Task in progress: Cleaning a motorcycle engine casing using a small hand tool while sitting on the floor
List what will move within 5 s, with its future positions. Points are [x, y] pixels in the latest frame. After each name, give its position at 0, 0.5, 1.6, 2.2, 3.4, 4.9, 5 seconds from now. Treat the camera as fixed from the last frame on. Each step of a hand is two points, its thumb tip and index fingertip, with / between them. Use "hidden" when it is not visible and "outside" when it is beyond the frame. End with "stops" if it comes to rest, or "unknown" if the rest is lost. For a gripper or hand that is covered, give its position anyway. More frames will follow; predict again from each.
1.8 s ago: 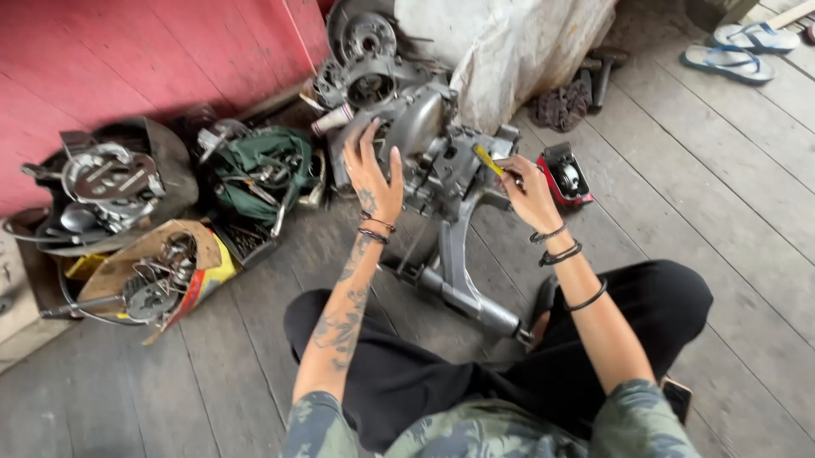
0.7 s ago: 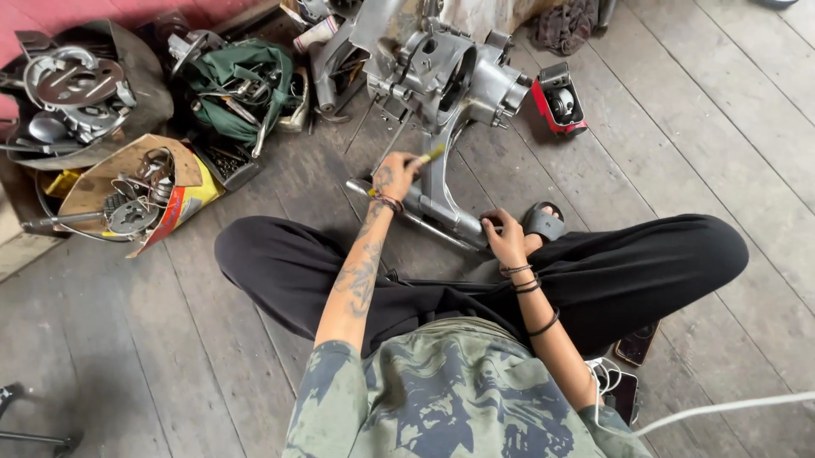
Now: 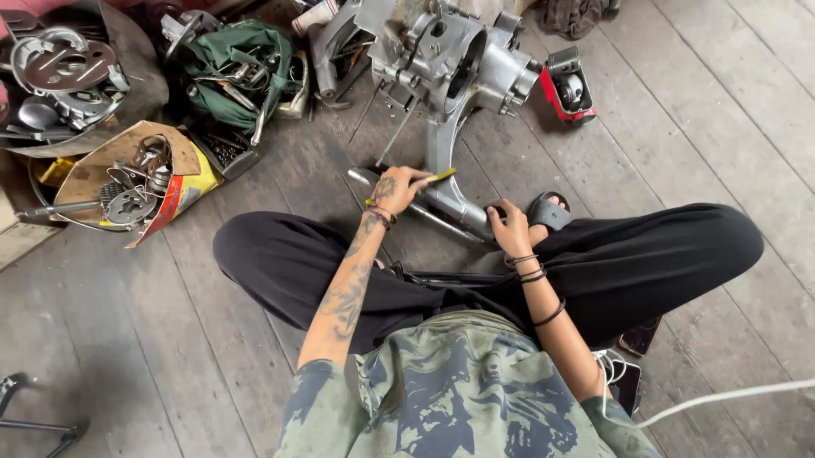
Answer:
small yellow-handled brush: [413, 186] [410, 187] [408, 183] [405, 186] [410, 188] [413, 146] [423, 154]
left hand: [427, 181]/[429, 176] [422, 181]/[424, 176] [425, 186]/[422, 181] [421, 187]/[418, 185] [424, 188]/[427, 183] [430, 135]/[442, 126] [435, 150]/[454, 142]

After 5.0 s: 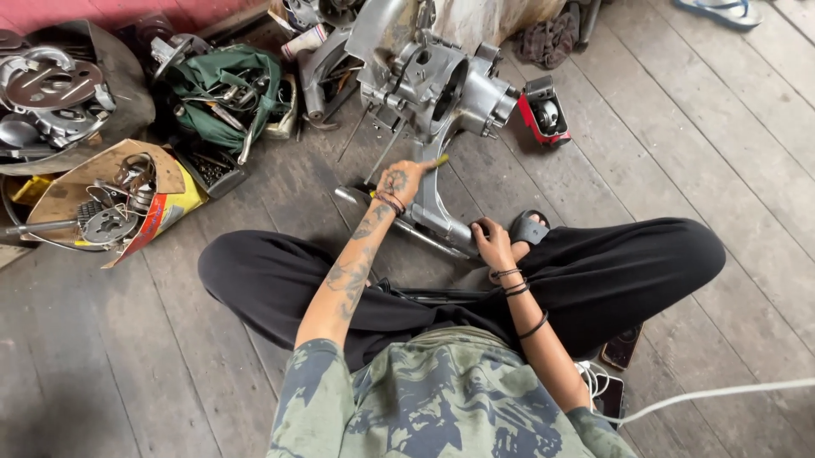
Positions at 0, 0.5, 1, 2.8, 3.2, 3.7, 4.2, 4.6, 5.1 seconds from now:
small yellow-handled brush: [411, 174] [403, 179] [400, 176] [419, 184] [410, 202] [401, 187] [399, 175] [397, 175] [401, 200]
left hand: [422, 170]/[441, 163] [415, 173]/[427, 165] [404, 171]/[411, 160] [425, 181]/[422, 170] [422, 203]/[432, 187] [419, 190]/[425, 186] [417, 174]/[422, 171] [417, 176]/[423, 171] [420, 204]/[425, 201]

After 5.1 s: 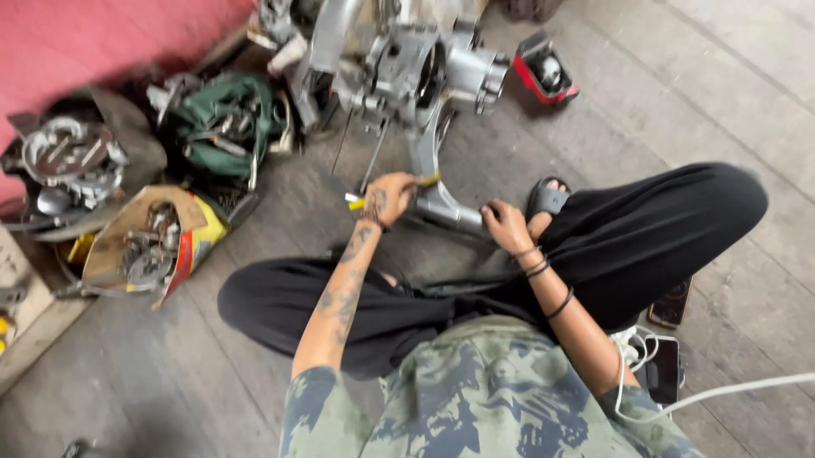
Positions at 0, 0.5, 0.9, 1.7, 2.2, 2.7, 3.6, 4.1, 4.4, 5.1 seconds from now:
small yellow-handled brush: [396, 191] [396, 200] [392, 189] [416, 194] [404, 193] [390, 201] [412, 202] [390, 203] [403, 202] [413, 209]
left hand: [416, 191]/[421, 187] [416, 204]/[416, 199] [423, 200]/[421, 195] [435, 204]/[433, 199] [429, 205]/[427, 200] [417, 213]/[415, 205] [436, 214]/[433, 208] [404, 193]/[400, 190] [409, 198]/[406, 199] [416, 195]/[410, 188]

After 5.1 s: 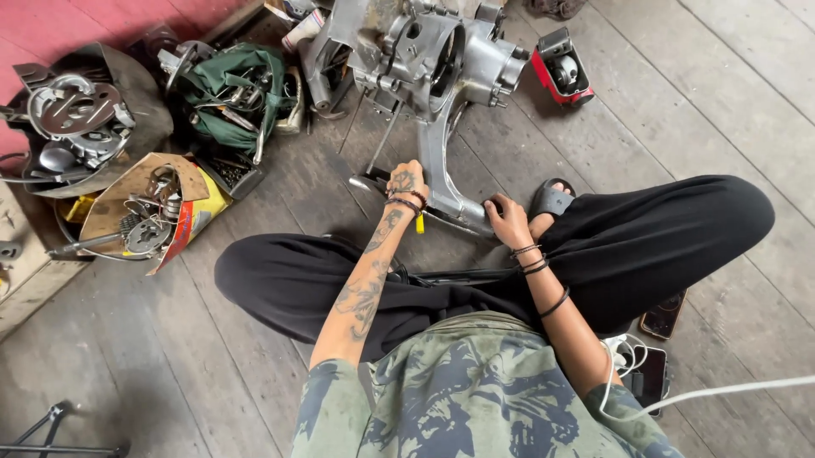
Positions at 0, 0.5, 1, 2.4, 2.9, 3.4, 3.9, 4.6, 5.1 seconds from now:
small yellow-handled brush: [418, 198] [414, 188] [411, 198] [405, 197] [397, 183] [442, 188] [496, 156] [510, 192] [501, 184]
left hand: [422, 185]/[416, 177] [420, 181]/[412, 173] [419, 187]/[410, 179] [414, 193]/[411, 187] [419, 183]/[422, 178] [453, 191]/[459, 175] [454, 150]/[459, 124] [395, 138]/[376, 122] [391, 138]/[376, 122]
right hand: [486, 202]/[487, 203] [487, 202]/[487, 203] [487, 201]/[487, 202] [486, 202]/[486, 202] [485, 199]/[486, 197] [503, 185]/[497, 180] [497, 161]/[492, 151] [482, 195]/[499, 194] [470, 196]/[489, 197]

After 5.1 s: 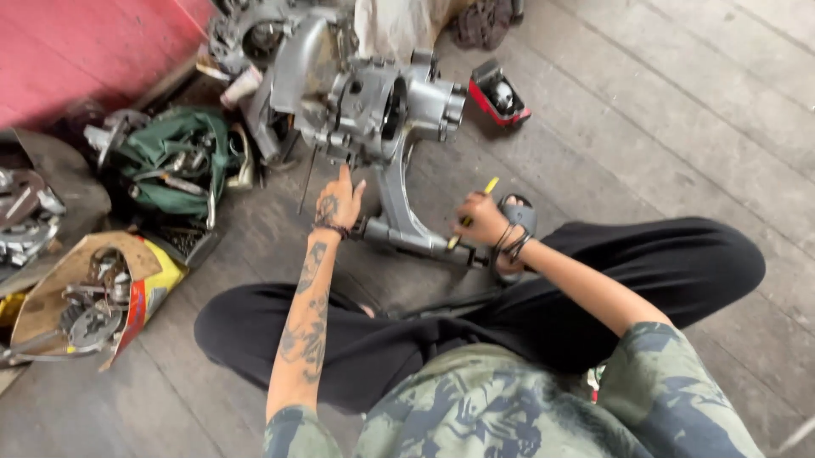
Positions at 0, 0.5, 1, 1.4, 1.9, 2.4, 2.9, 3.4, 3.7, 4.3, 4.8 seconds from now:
small yellow-handled brush: [474, 212] [484, 211] [460, 205] [464, 219] [459, 232] [463, 233] [454, 229] [458, 220] [457, 212] [475, 236] [486, 230]
left hand: [361, 183]/[344, 168] [360, 174]/[353, 169] [361, 176]/[354, 170] [355, 174]/[350, 169] [359, 174]/[353, 168] [360, 174]/[355, 166] [356, 172]/[358, 169] [361, 174]/[358, 167] [360, 177]/[361, 171] [359, 178]/[354, 168] [355, 178]/[349, 164]
right hand: [447, 227]/[464, 226] [461, 223]/[475, 222] [435, 218]/[450, 215] [433, 215]/[442, 212] [449, 226]/[444, 216] [443, 226]/[440, 228] [438, 226]/[436, 227] [443, 246]/[445, 241] [446, 243]/[442, 233] [463, 264]/[464, 249] [470, 261]/[472, 244]

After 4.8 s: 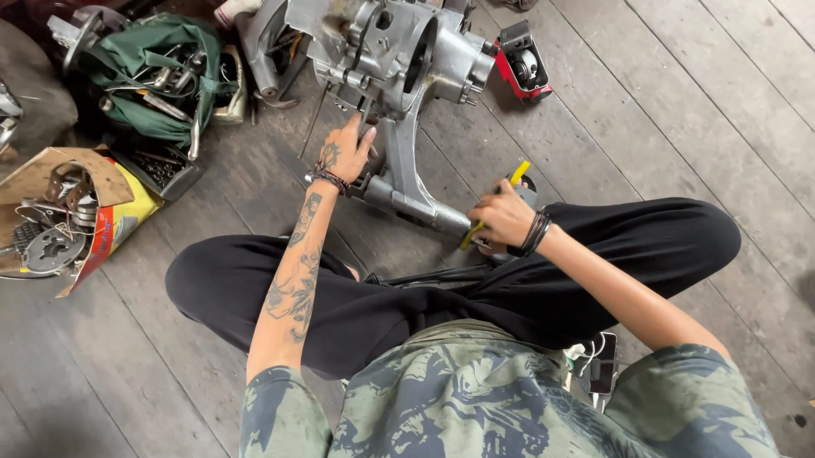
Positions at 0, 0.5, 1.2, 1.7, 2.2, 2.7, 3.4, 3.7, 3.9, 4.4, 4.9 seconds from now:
small yellow-handled brush: [495, 204] [473, 199] [480, 207] [488, 211] [485, 209] [478, 205] [474, 200] [469, 200] [461, 197] [454, 196] [448, 182]
right hand: [475, 233]/[479, 216] [452, 240]/[459, 219] [461, 207]/[477, 208] [474, 209]/[488, 210] [471, 205]/[484, 208] [463, 203]/[478, 205] [458, 199]/[472, 201] [453, 197]/[466, 198] [446, 194]/[460, 194] [437, 192]/[450, 196] [431, 175]/[443, 181]

